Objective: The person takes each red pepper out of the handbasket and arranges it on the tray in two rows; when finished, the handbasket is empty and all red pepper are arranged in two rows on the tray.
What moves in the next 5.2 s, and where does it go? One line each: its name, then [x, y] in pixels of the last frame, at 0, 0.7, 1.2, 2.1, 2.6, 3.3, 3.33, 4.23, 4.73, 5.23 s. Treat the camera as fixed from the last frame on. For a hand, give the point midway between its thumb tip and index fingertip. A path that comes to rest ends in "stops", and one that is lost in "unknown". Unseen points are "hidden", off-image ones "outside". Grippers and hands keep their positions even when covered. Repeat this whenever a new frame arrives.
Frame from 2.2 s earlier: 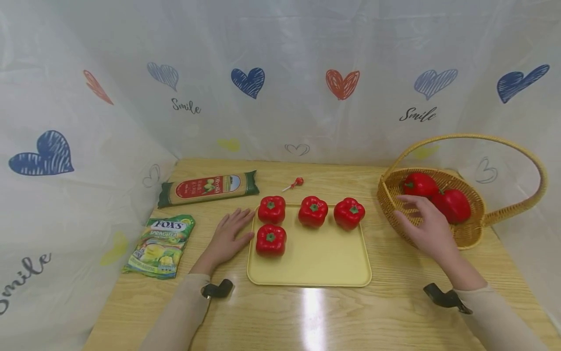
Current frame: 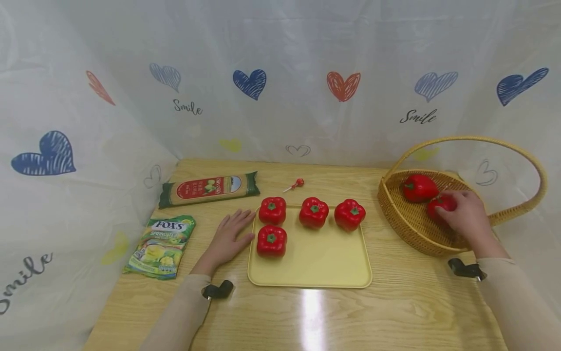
red bell pepper: [444, 209] [442, 210] [440, 212] [439, 214] [439, 214] [439, 212] [439, 212] [434, 212] [432, 211] [429, 212]

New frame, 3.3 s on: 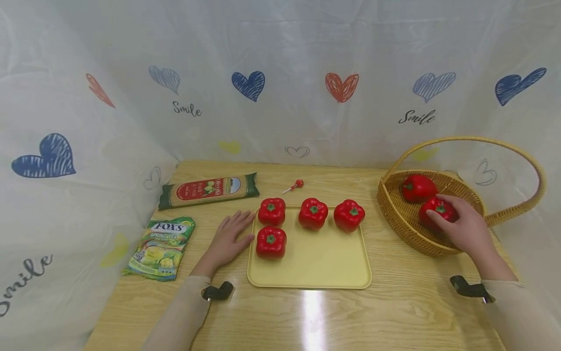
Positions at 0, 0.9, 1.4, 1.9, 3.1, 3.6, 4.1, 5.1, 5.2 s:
red bell pepper: [438, 212] [433, 212] [431, 211] [428, 212] [414, 216] [398, 223] [384, 228] [362, 238] [361, 238]

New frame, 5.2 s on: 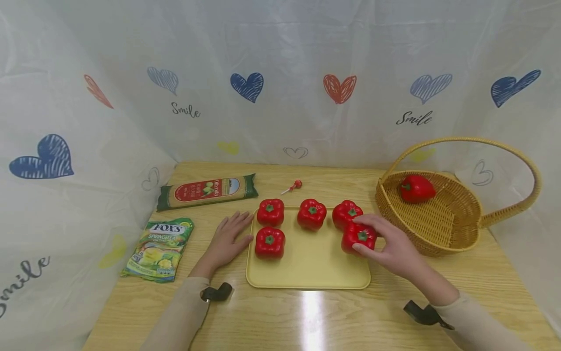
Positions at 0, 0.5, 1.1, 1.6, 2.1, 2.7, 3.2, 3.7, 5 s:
red bell pepper: [359, 238] [347, 241] [334, 242] [326, 242] [317, 243] stops
right hand: [353, 237] [339, 241] [325, 243] [316, 244] [308, 245] [304, 244] [304, 244] [306, 244] [320, 242]

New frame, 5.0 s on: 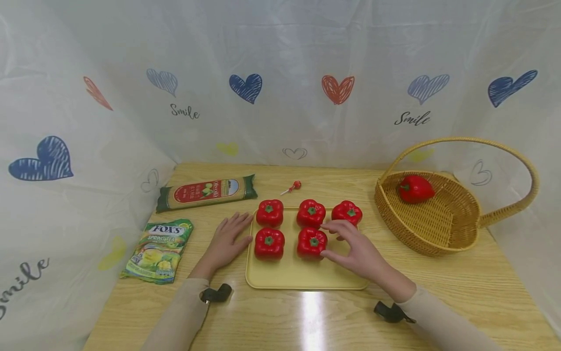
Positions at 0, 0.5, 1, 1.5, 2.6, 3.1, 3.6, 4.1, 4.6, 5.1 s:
right hand: [319, 243] [329, 242] [344, 237] [365, 226] [404, 193] [410, 184] [408, 180] [406, 186] [409, 189] [411, 189]

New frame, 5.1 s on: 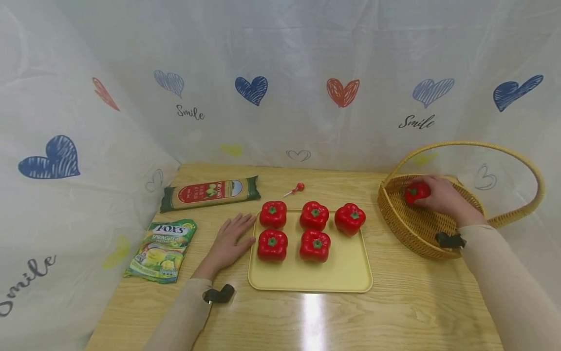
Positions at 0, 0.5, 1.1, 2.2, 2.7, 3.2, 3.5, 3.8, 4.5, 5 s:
red bell pepper: [419, 193] [423, 196] [428, 202] [429, 201] [429, 201] [429, 202] [428, 202] [426, 203] [425, 203] [422, 206]
right hand: [415, 192] [420, 194] [424, 198] [424, 197] [424, 196] [425, 197] [425, 198] [423, 199] [422, 200] [419, 204]

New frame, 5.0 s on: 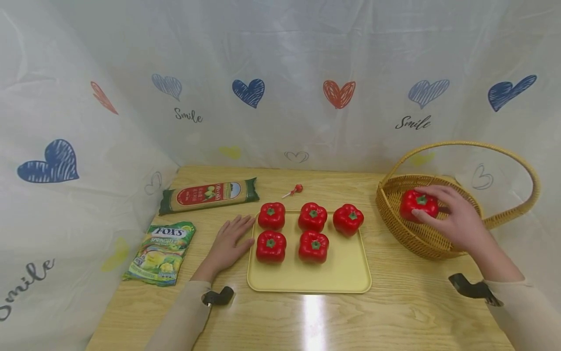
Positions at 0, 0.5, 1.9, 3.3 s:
red bell pepper: [419, 206] [411, 214] [369, 243] hidden
right hand: [416, 204] [408, 213] [364, 246] unknown

